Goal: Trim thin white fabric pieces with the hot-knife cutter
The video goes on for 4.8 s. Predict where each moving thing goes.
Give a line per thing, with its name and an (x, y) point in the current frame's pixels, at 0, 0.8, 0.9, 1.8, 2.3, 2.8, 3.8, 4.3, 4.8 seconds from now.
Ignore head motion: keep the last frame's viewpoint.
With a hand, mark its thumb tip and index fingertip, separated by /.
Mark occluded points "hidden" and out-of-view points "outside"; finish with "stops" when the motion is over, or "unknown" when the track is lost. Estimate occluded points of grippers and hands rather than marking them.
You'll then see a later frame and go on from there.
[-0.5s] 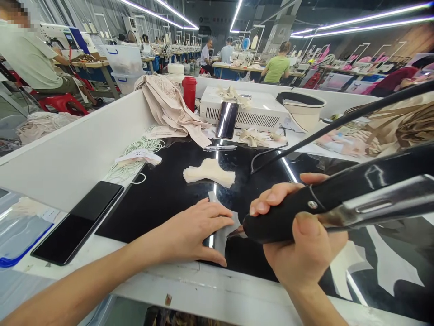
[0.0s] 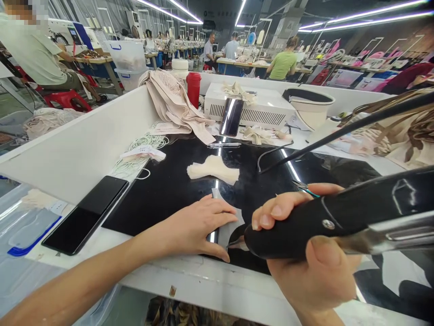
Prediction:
black hot-knife cutter: (349, 218) (393, 201) (389, 204) (382, 209) (369, 215) (379, 224) outside outside outside
thin white fabric piece: (229, 222) (244, 225) (244, 225) (239, 227) (239, 227) (240, 232) (246, 237) (238, 236) (234, 236)
left hand: (230, 265)/(243, 228) (227, 255)/(237, 236) (227, 255)/(238, 236) (226, 248)/(240, 238) (227, 254)/(242, 239) (229, 261)/(237, 247) (235, 259)/(247, 250) (229, 224)/(235, 214) (228, 224)/(226, 229)
right hand: (312, 231)/(315, 191) (342, 198)/(362, 175) (335, 200)/(354, 175) (327, 209)/(340, 182) (324, 224)/(330, 189) (336, 227)/(341, 189) (369, 214)/(398, 192) (378, 215)/(398, 190) (312, 229)/(312, 215)

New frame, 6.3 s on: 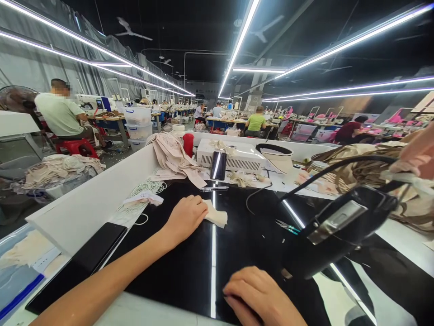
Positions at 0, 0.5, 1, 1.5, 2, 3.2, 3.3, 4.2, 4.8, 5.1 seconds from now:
thin white fabric piece: hidden (331, 294) (331, 294) (329, 293) (336, 294) outside outside (241, 282) (237, 273) (241, 268)
left hand: (206, 211)/(204, 214) (263, 295)/(255, 298) (293, 317)/(296, 322) (299, 319)/(304, 318) outside/(308, 312) (326, 312)/(311, 313) (310, 306)/(294, 304) (235, 259)/(225, 258) (227, 245)/(226, 243) (220, 244)/(217, 238)
right hand: (230, 294)/(224, 296) outside/(322, 314) (335, 316)/(326, 318) (338, 319)/(326, 325) (352, 313)/(345, 320) outside outside (266, 296)/(262, 304) (271, 296)/(262, 295) (380, 325)/(366, 324)

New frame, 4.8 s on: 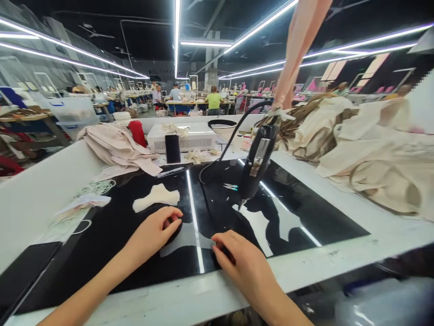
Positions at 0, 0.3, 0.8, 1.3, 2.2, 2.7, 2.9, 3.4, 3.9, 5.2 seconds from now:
left hand: (182, 220)/(183, 219) (177, 221)/(177, 217) (178, 223)/(179, 220) (179, 229)/(183, 223) (263, 240)/(268, 246) (271, 232)/(273, 240) (270, 231)/(273, 239) (274, 231)/(275, 238) (271, 230)/(273, 238) (290, 243)/(289, 241)
right hand: (217, 245)/(212, 247) (282, 234)/(278, 236) (293, 240)/(283, 238) (291, 239)/(284, 240) (289, 241)/(282, 245) (292, 239)/(281, 246) (292, 240)/(281, 245) (291, 243)/(282, 244) (299, 240)/(291, 241) unknown

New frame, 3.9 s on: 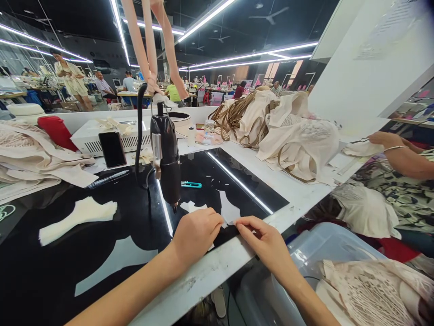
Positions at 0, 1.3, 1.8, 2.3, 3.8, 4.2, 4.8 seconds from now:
sheer white mesh fabric piece: (229, 210) hidden hidden (113, 306) (92, 307) (87, 306) (107, 291)
left hand: (217, 222)/(220, 228) (231, 230)/(231, 228) unknown

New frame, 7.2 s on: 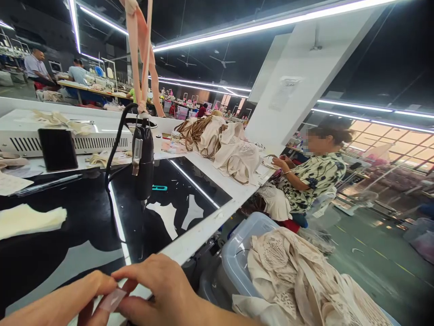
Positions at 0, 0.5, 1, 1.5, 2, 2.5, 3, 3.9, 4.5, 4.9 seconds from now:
thin white fabric piece: (81, 260) (81, 260) (81, 260) (81, 260) (81, 263) (84, 268) (83, 269) (88, 255) (90, 260) (100, 265)
sheer white mesh fabric piece: (112, 301) (104, 298) (136, 263) (111, 278) (96, 259) (97, 263) (95, 264) (99, 253) (101, 259) (113, 263)
right hand: (96, 324)/(100, 281) (110, 293)/(115, 288) (160, 239)/(161, 236) (122, 276)/(124, 277) (112, 257)/(101, 258) (103, 260)/(104, 262) (101, 259)/(102, 264) (101, 261)/(102, 269) (111, 260)/(108, 263) (150, 219)/(163, 194)

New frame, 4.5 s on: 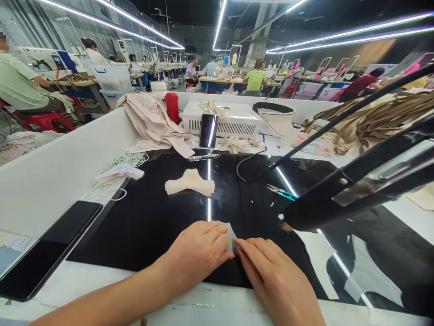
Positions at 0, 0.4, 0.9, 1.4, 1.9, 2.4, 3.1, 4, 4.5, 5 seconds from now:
black hot-knife cutter: (363, 181) (363, 181) (355, 168) (306, 168) (309, 168) (301, 170) (289, 168) (384, 214) (393, 233) (411, 225)
thin white fabric piece: (230, 235) (236, 246) (236, 245) (236, 245) (237, 245) (236, 245) (236, 246) (237, 244) (238, 245) (239, 248)
sheer white mesh fabric piece: (231, 235) (239, 248) stops
right hand: (245, 249)/(235, 243) (299, 238)/(311, 207) (311, 187)/(312, 159) (258, 185)/(275, 168) (260, 183)/(277, 168) (259, 184)/(270, 166) (248, 181)/(261, 165) (331, 223)/(337, 193) (353, 238)/(353, 202) (348, 238)/(353, 201)

